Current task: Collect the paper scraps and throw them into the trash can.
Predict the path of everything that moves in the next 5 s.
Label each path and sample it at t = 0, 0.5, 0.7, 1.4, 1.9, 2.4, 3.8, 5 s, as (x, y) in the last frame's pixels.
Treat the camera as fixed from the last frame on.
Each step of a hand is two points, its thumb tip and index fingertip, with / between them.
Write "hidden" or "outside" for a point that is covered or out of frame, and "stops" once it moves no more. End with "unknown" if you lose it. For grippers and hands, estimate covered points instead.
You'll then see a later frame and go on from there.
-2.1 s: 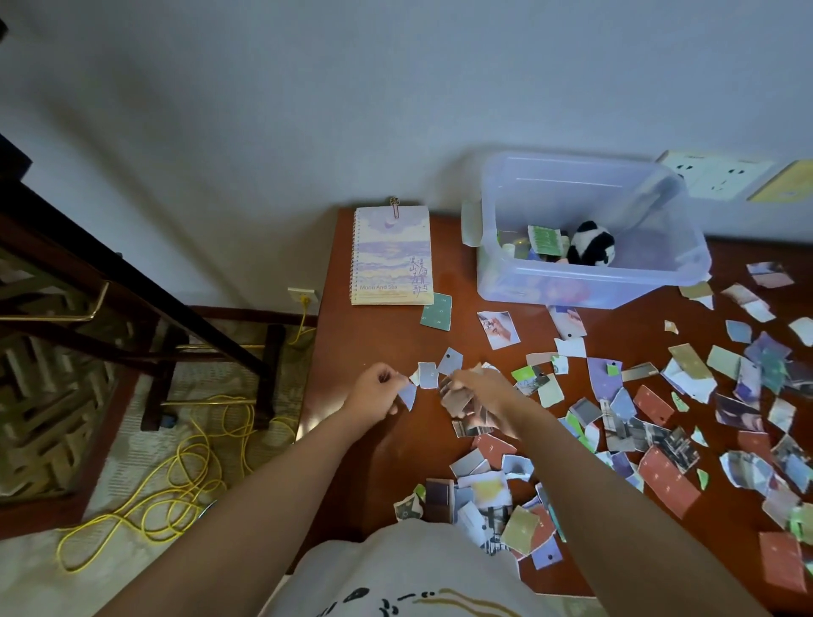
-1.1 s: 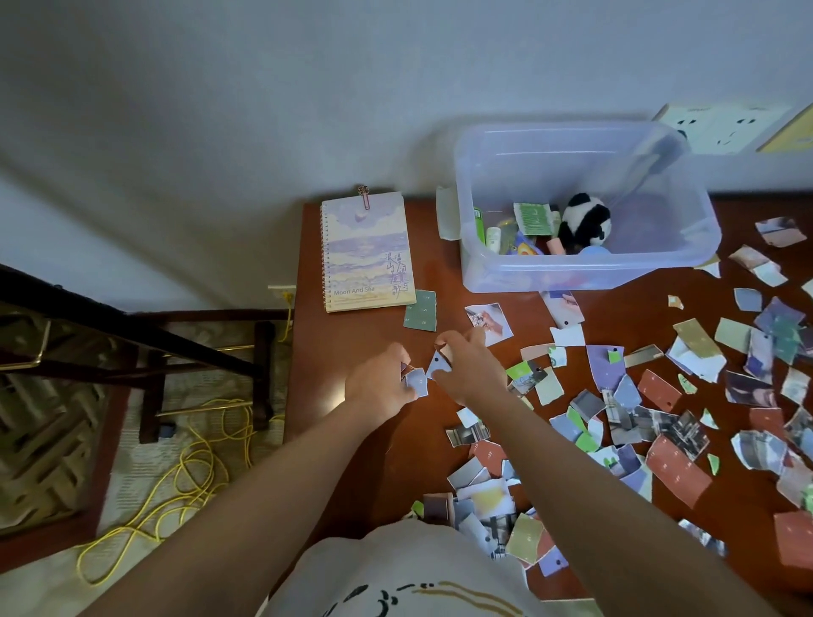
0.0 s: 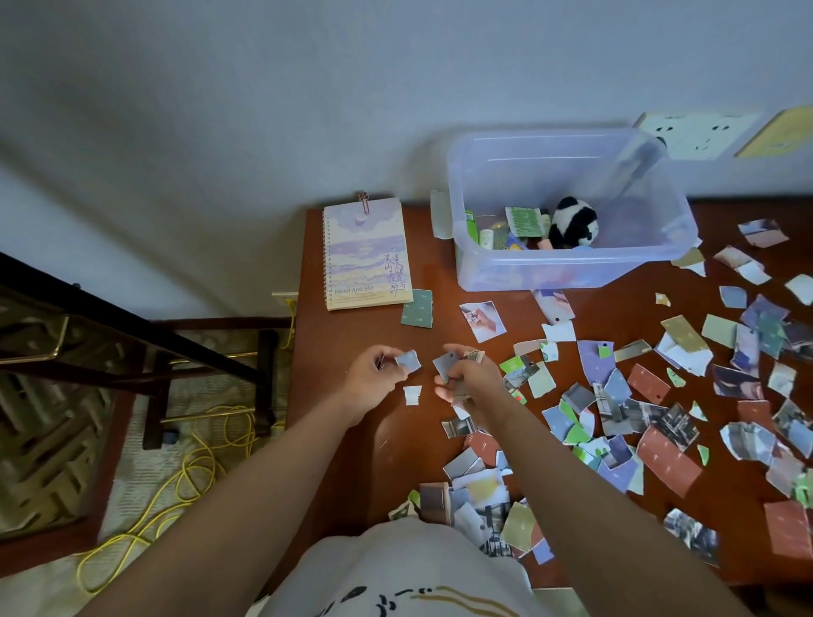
bunch of pale blue paper scraps: (405, 363) (389, 384) (375, 399) (387, 338) hidden hidden (345, 457) (169, 612)
bunch of mixed paper scraps: (447, 365) (452, 376) (428, 385) (472, 349) (506, 325) (484, 314) (388, 389) (210, 566)
dark green dotted paper scrap: (418, 308) (418, 308) (418, 308) (418, 308) (424, 304) (429, 314) (347, 457) (173, 613)
pink and white photo scrap: (483, 321) (483, 321) (483, 321) (483, 321) (478, 316) (472, 317) (379, 390) (211, 568)
left hand: (405, 371)/(404, 357) (399, 345)/(400, 359) (395, 346)/(381, 367) (413, 330)/(413, 328) (436, 317)/(430, 290) (437, 327)/(440, 296) (344, 430)/(343, 437) (170, 586)/(170, 588)
right hand: (451, 380)/(443, 351) (429, 385)/(433, 388) (415, 395)/(420, 378) (448, 359)/(450, 355) (481, 318)/(490, 323) (469, 324)/(495, 310) (379, 391)/(385, 392) (201, 566)/(207, 564)

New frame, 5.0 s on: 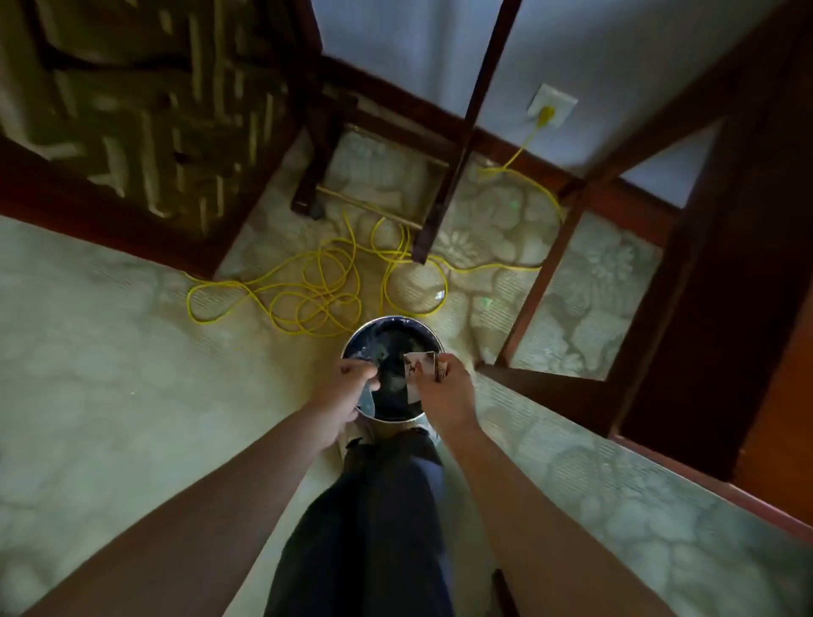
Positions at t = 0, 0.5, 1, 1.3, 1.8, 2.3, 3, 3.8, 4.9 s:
bunch of pale blue paper scraps: (366, 397) (380, 373) hidden hidden hidden hidden hidden hidden hidden
left hand: (371, 368)/(373, 371) (380, 352)/(367, 349) (394, 390)/(391, 367) (445, 411)/(453, 381) outside outside outside outside outside
right hand: (416, 365)/(418, 368) (390, 366)/(408, 348) (434, 402)/(437, 368) (515, 452)/(529, 392) outside outside outside outside outside

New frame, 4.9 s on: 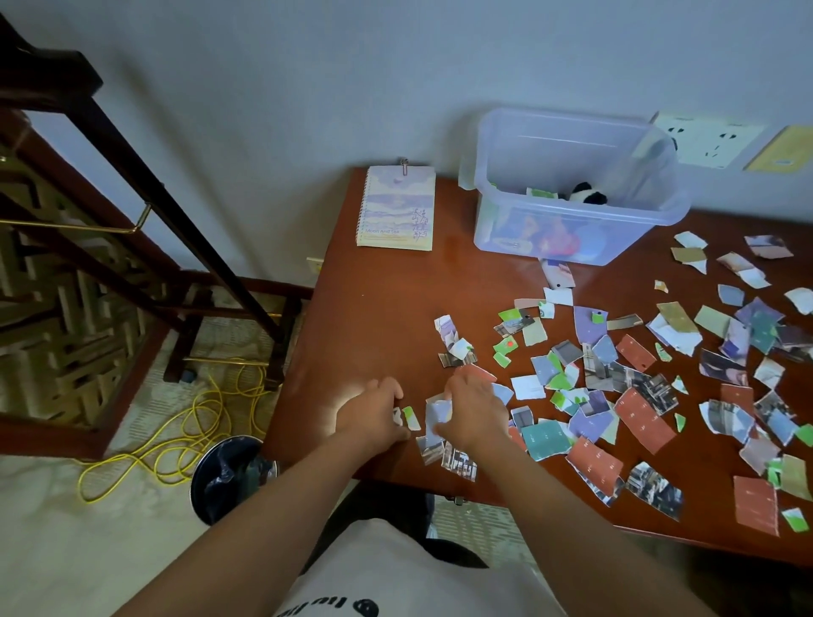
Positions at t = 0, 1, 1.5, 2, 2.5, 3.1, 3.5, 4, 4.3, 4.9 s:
bunch of brown and green paper scraps: (398, 416) (393, 416) (418, 415) (423, 422) (423, 426) (382, 400) (384, 388) (388, 395) (378, 403) (372, 408)
bunch of gray printed paper scraps: (438, 415) (455, 386) (468, 406) (453, 408) (469, 404) (479, 426) (452, 443) (445, 429) (434, 415) (419, 406)
left hand: (411, 430)/(400, 399) (395, 416)/(392, 420) (437, 423)/(412, 404) (424, 429)/(420, 410) (432, 424)/(416, 416) (380, 399)/(391, 398) (389, 401)/(384, 375) (391, 394)/(390, 390) (391, 395)/(383, 382) (380, 415)/(368, 395)
right hand: (433, 419)/(447, 384) (464, 393)/(461, 370) (461, 381)/(470, 389) (449, 418)/(455, 390) (461, 382)/(461, 377) (458, 403)/(453, 382) (462, 461)/(435, 414) (447, 437)/(437, 397) (433, 424)/(440, 382) (421, 422)/(424, 384)

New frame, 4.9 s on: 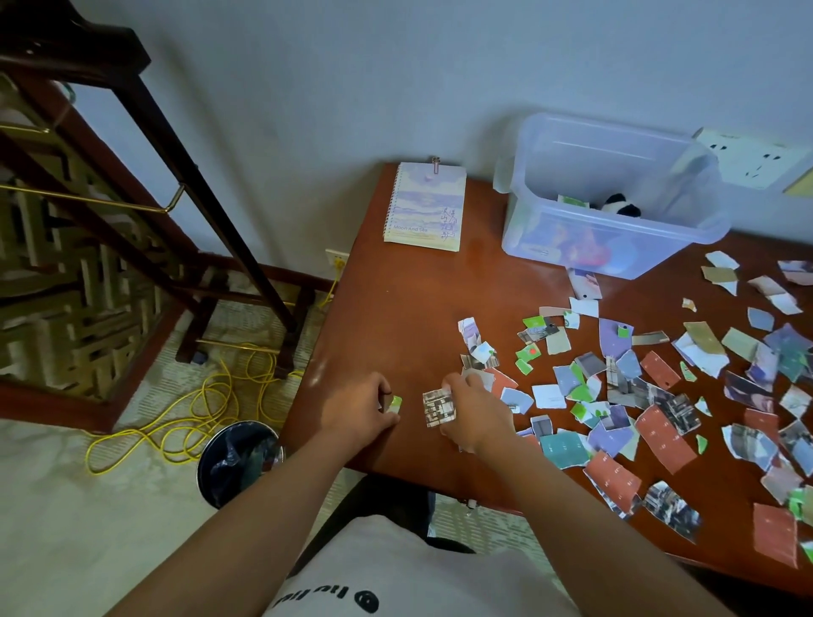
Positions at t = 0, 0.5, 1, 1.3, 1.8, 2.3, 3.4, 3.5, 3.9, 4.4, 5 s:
bunch of brown and green paper scraps: (391, 405) (393, 404) (391, 407) (397, 408) (360, 428) (316, 452) (211, 468) (222, 470) hidden hidden hidden
bunch of gray printed paper scraps: (438, 407) (436, 414) (436, 416) (435, 421) (442, 407) (341, 439) (242, 454) (248, 456) hidden hidden hidden
left hand: (400, 412)/(389, 392) (399, 409)/(398, 391) (397, 409)/(393, 398) (404, 412)/(395, 408) (401, 401)/(399, 406) (296, 428)/(311, 437) (219, 455)/(214, 457) (227, 455)/(226, 455) (226, 468)/(233, 460) (186, 458)/(198, 448) (135, 440)/(154, 432)
right hand: (439, 423)/(445, 385) (440, 420)/(441, 386) (439, 420)/(438, 393) (441, 420)/(441, 406) (431, 416)/(440, 399) (333, 451)/(338, 449) (240, 455)/(236, 460) (247, 455)/(244, 461) (249, 447)/(266, 441) (216, 461)/(221, 445) (169, 448)/(188, 419)

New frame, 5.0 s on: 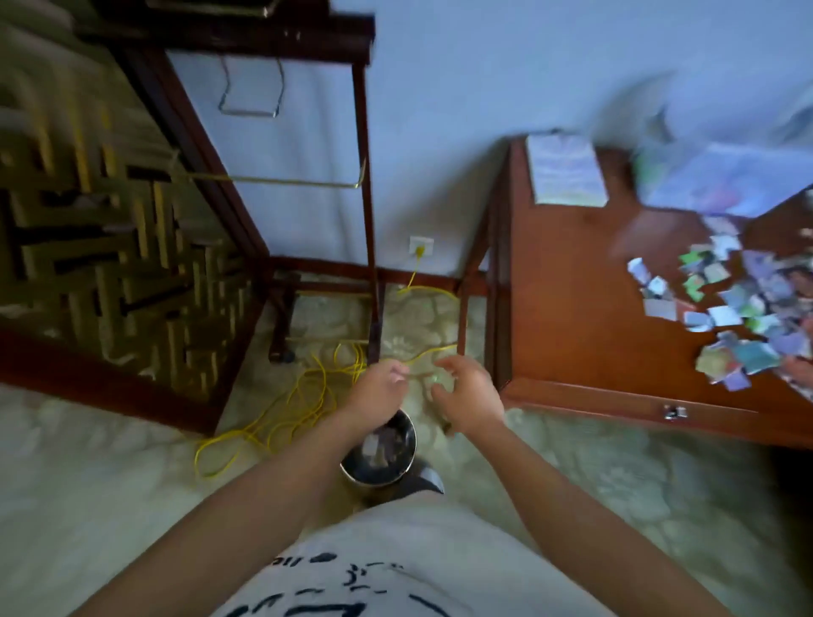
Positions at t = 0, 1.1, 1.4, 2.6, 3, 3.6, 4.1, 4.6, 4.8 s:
bunch of red and purple paper scraps: hidden (714, 364) (714, 364) (708, 339) (706, 339) (690, 335) (657, 300) (651, 302) (642, 291)
bunch of teal and mixed paper scraps: hidden (762, 359) (762, 359) (751, 324) (743, 325) (713, 316) (683, 325) (700, 306) (705, 306)
left hand: (402, 381)/(409, 375) (761, 378)/(756, 365) (760, 373)/(748, 355) (713, 345)/(704, 332) (703, 327)/(708, 336) (690, 325)/(691, 316) (669, 306)/(657, 294) (662, 307)/(655, 307) (643, 292)/(650, 295)
right hand: (435, 384)/(436, 362) (811, 393)/(806, 360) (797, 382)/(792, 352) (755, 324)/(747, 311) (754, 314)/(737, 306) (712, 320)/(713, 314) (694, 327)/(688, 312) (696, 296)/(695, 294) (702, 296)/(701, 289)

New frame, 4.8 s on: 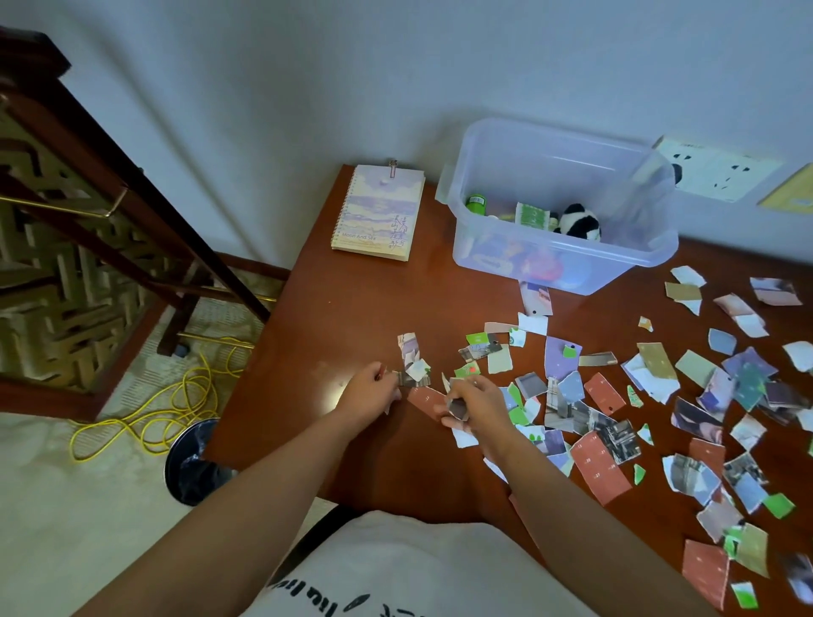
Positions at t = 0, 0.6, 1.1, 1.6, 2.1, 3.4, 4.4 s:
bunch of red and purple paper scraps: (385, 379) (396, 361) (404, 369) (397, 378) (392, 390) (131, 497) (192, 459)
bunch of teal and mixed paper scraps: (456, 407) (438, 391) (437, 398) (444, 376) (418, 384) (176, 462) (218, 448)
left hand: (390, 379)/(388, 386) (403, 368)/(395, 364) (412, 376)/(398, 363) (399, 386)/(393, 374) (393, 395)/(385, 383) (142, 496)/(130, 510) (196, 458)/(191, 465)
right hand: (450, 397)/(452, 388) (421, 388)/(436, 385) (425, 402)/(433, 402) (435, 376)/(434, 366) (410, 383)/(416, 370) (159, 479)/(162, 478) (212, 452)/(214, 449)

